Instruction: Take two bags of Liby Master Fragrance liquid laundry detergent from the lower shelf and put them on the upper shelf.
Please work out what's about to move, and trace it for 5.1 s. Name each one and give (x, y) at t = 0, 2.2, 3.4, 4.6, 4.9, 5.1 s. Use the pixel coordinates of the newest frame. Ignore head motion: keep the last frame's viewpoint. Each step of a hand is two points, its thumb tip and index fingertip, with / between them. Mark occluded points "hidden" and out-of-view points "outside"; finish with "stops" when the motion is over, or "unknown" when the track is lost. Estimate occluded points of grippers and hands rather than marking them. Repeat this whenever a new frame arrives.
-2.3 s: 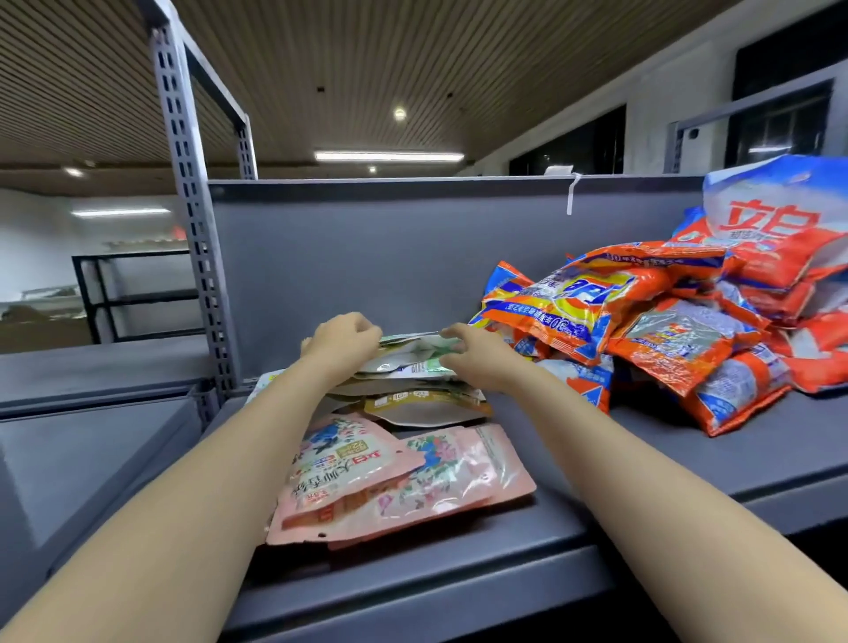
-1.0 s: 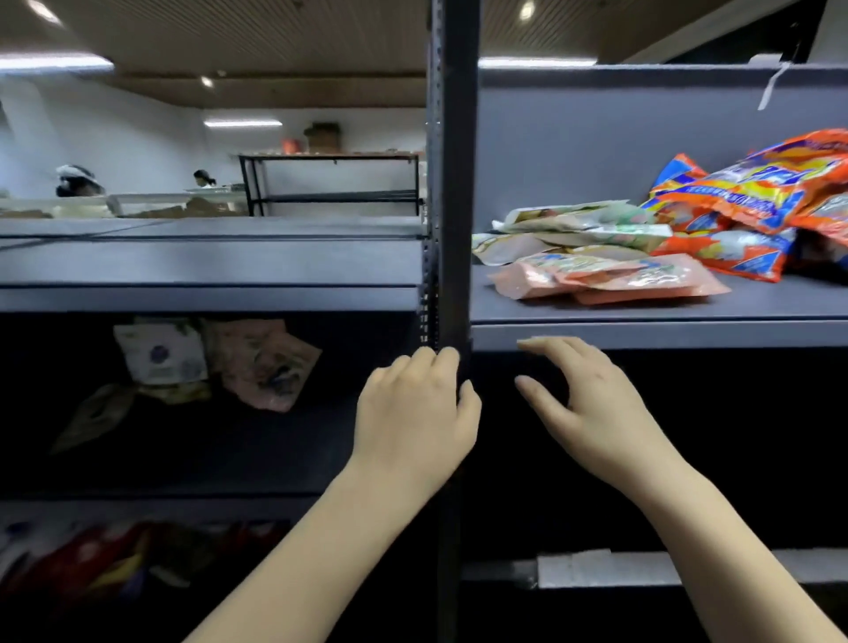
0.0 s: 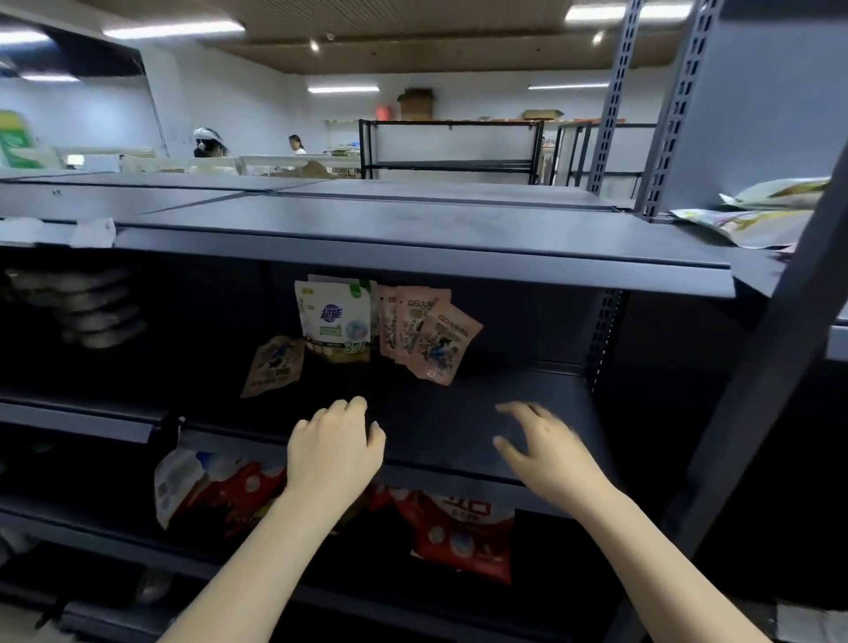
pink Liby Master Fragrance pouch: (274, 366) (345, 398) (455, 386) outside outside outside
pink Liby Master Fragrance pouch: (443, 342) (428, 353) (565, 369) outside outside outside
left hand: (376, 412)/(364, 397) (372, 394)/(377, 371) (438, 370)/(431, 376) outside outside outside
right hand: (494, 432)/(495, 398) (432, 367)/(438, 362) (588, 398)/(584, 373) outside outside outside

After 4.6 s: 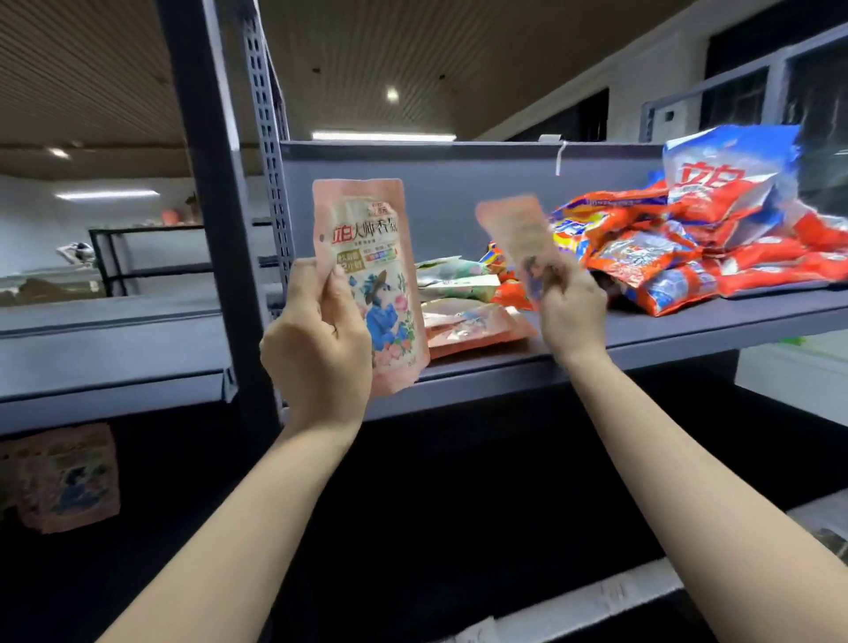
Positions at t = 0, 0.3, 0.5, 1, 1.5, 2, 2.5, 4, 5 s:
pink Liby Master Fragrance pouch: (371, 285) (388, 229) (439, 309) (430, 311) (408, 316) stops
pink Liby Master Fragrance pouch: (521, 248) (470, 306) (488, 302) (491, 305) (503, 306) stops
pink Liby Master Fragrance pouch: outside outside outside outside outside outside outside outside (35, 480)
pink Liby Master Fragrance pouch: (69, 477) (69, 477) (69, 477) (69, 477) (69, 477) (69, 477) (69, 477) (69, 477) (74, 494)
left hand: (331, 267)/(332, 272) (386, 197)/(380, 189) (467, 271)/(459, 276) (433, 296)/(419, 303) (398, 325)/(393, 325) (64, 555)/(81, 539) outside (10, 515)/(22, 508) (25, 495)/(41, 497)
right hand: (548, 278)/(534, 265) (516, 308)/(502, 297) (515, 308)/(499, 300) (517, 308)/(504, 301) (482, 348)/(475, 326) (207, 555)/(205, 505) outside (64, 533)/(92, 498) (70, 511)/(102, 499)

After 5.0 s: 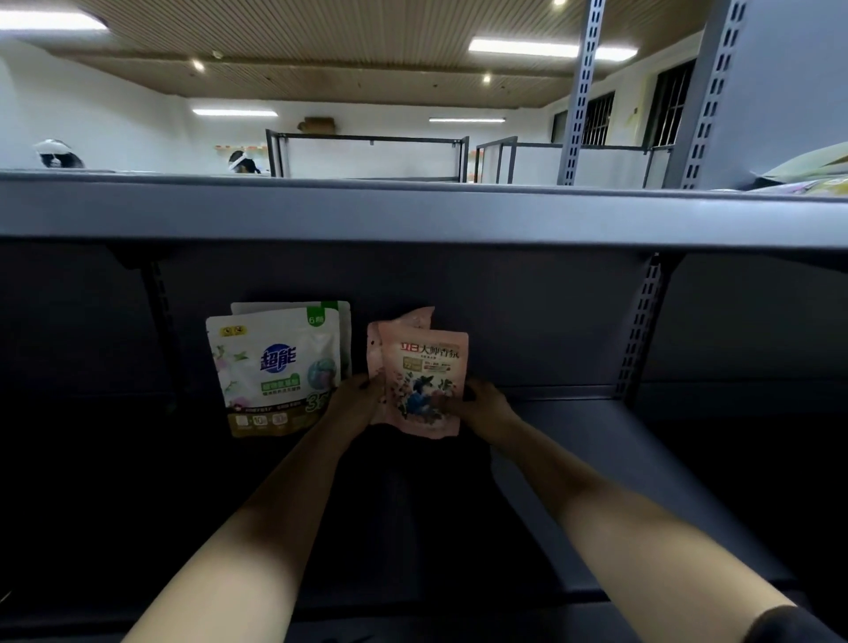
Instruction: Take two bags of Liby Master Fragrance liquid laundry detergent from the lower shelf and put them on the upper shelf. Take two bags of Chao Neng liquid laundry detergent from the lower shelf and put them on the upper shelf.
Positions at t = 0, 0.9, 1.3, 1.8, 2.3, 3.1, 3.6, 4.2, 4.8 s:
pink Liby Master Fragrance pouch: (387, 358) (402, 390) (452, 462) outside outside outside outside outside outside
pink Liby Master Fragrance pouch: (427, 382) (567, 372) (691, 439) outside hidden outside outside outside outside
left hand: (383, 372)/(381, 378) (360, 396)/(352, 388) (403, 486)/(409, 481) outside unknown
right hand: (431, 399)/(442, 392) (593, 386)/(581, 386) (714, 452)/(699, 444) outside unknown

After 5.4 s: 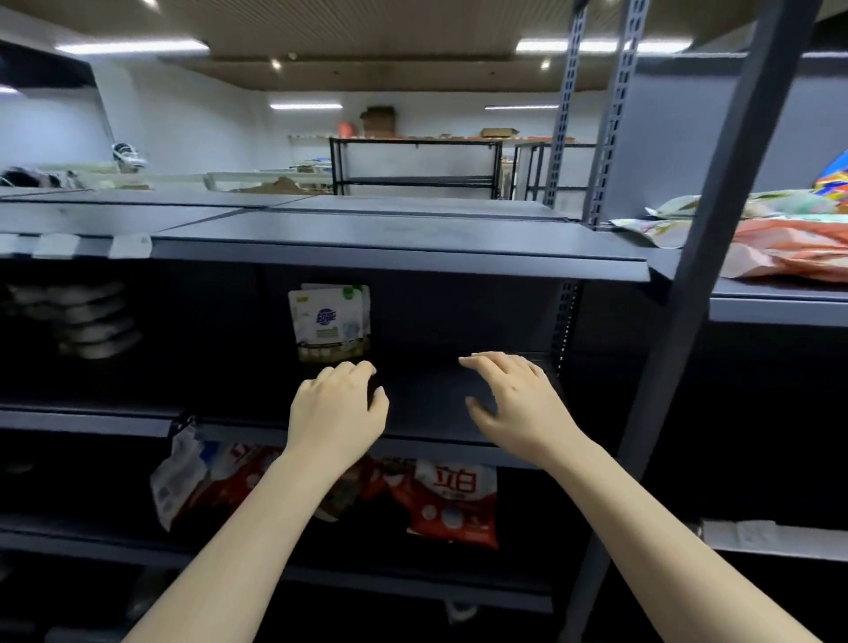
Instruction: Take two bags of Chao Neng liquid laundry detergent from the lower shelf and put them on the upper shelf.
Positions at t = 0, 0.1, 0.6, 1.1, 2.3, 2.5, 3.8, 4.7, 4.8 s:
white Chao Neng detergent pouch: (327, 325) (327, 325) (327, 325) (327, 325) (308, 343) (311, 342) (372, 348) (519, 349) (559, 347)
white Chao Neng detergent pouch: (364, 308) (364, 308) (364, 308) (364, 308) (364, 308) (352, 313) (449, 345) (653, 405) (716, 400)
left hand: (381, 379)/(374, 359) (359, 377)/(352, 358) (307, 358)/(297, 354) (312, 345)/(303, 333) (277, 331)/(283, 324) (282, 335)/(286, 327) (334, 332)/(339, 336) (477, 341)/(487, 354) (522, 334)/(531, 334)
right hand: (468, 395)/(459, 354) (448, 392)/(442, 352) (396, 367)/(397, 339) (384, 361)/(389, 336) (360, 330)/(377, 317) (348, 325)/(368, 311) (466, 341)/(465, 349) (712, 426)/(694, 443) (784, 421)/(761, 440)

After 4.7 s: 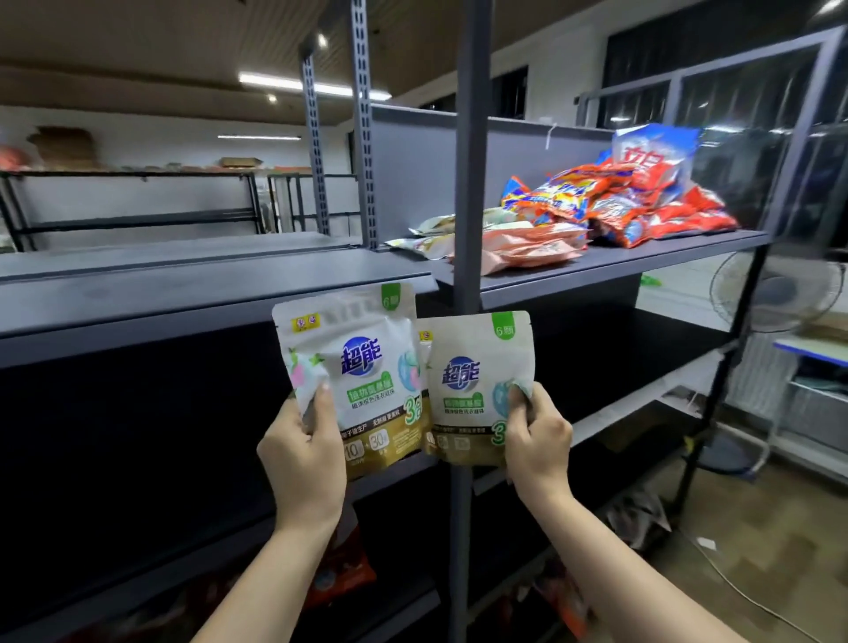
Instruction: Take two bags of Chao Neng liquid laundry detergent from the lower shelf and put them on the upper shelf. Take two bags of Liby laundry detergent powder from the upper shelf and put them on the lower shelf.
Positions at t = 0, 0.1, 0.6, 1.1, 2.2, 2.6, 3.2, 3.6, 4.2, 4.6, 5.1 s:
white Chao Neng detergent pouch: (355, 378) (389, 364) (492, 261) (479, 164) (437, 224) (427, 224) (397, 221) (397, 221) (397, 221) hidden hidden
white Chao Neng detergent pouch: (474, 387) (505, 368) (591, 267) (600, 205) (489, 180) (484, 211) (495, 210) (495, 210) (495, 210) (495, 210) hidden
left hand: (323, 386)/(338, 395) (366, 365)/(372, 361) (531, 253)/(527, 262) (528, 157)/(526, 177) (478, 210)/(475, 209) (475, 208)/(459, 204) (530, 201)/(520, 201) (617, 221)/(601, 218) (727, 269)/(705, 263) (768, 267)/(746, 261) (756, 237)/(738, 232)
right hand: (515, 387)/(508, 404) (549, 367)/(542, 385) (653, 260)/(645, 268) (656, 201)/(644, 204) (531, 182)/(518, 174) (520, 211)/(510, 200) (569, 217)/(564, 203) (643, 238)/(639, 219) (768, 278)/(760, 259) (812, 277)/(804, 261) (796, 249)/(789, 234)

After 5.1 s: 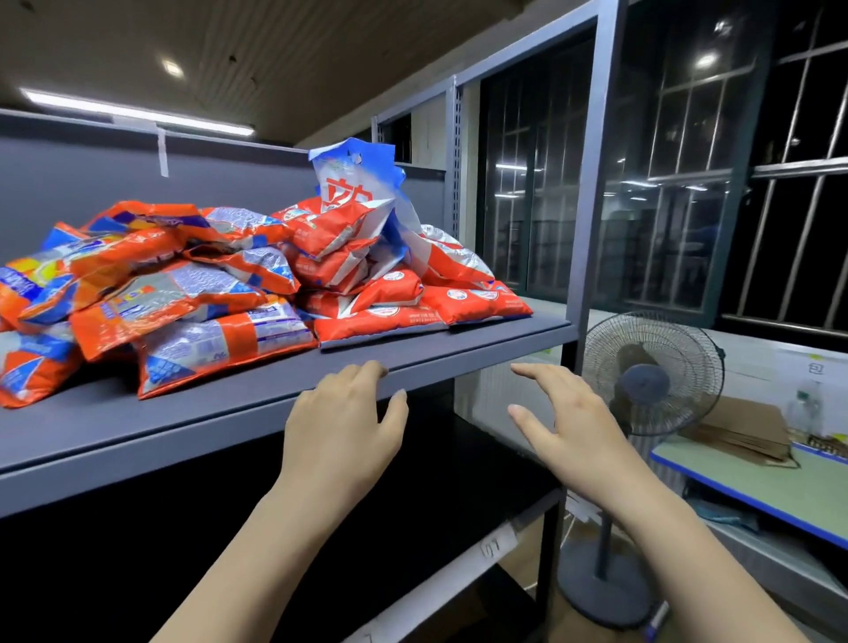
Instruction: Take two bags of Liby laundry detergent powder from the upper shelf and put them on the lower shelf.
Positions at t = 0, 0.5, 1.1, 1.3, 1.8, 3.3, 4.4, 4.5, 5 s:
red, white and blue Liby powder bag: (342, 203) (342, 203) (342, 203) (342, 203) (349, 201) (384, 238) (413, 277) (433, 306) (472, 443)
red, white and blue Liby powder bag: (440, 255) (440, 255) (440, 255) (440, 255) (414, 237) (477, 194) (589, 241) (590, 263) (568, 381)
left hand: (403, 381)/(387, 359) (400, 313)/(382, 301) (379, 250)/(358, 239) (362, 231)/(335, 216) (353, 226)/(330, 217) (383, 226)/(329, 184) (370, 259)/(351, 285) (392, 293)/(373, 315) (415, 442)/(433, 472)
right hand: (511, 404)/(507, 363) (487, 332)/(485, 302) (461, 249)/(454, 238) (442, 234)/(434, 228) (416, 240)/(407, 239) (492, 213)/(485, 217) (612, 247)/(587, 257) (618, 266)/(590, 285) (599, 363)/(596, 388)

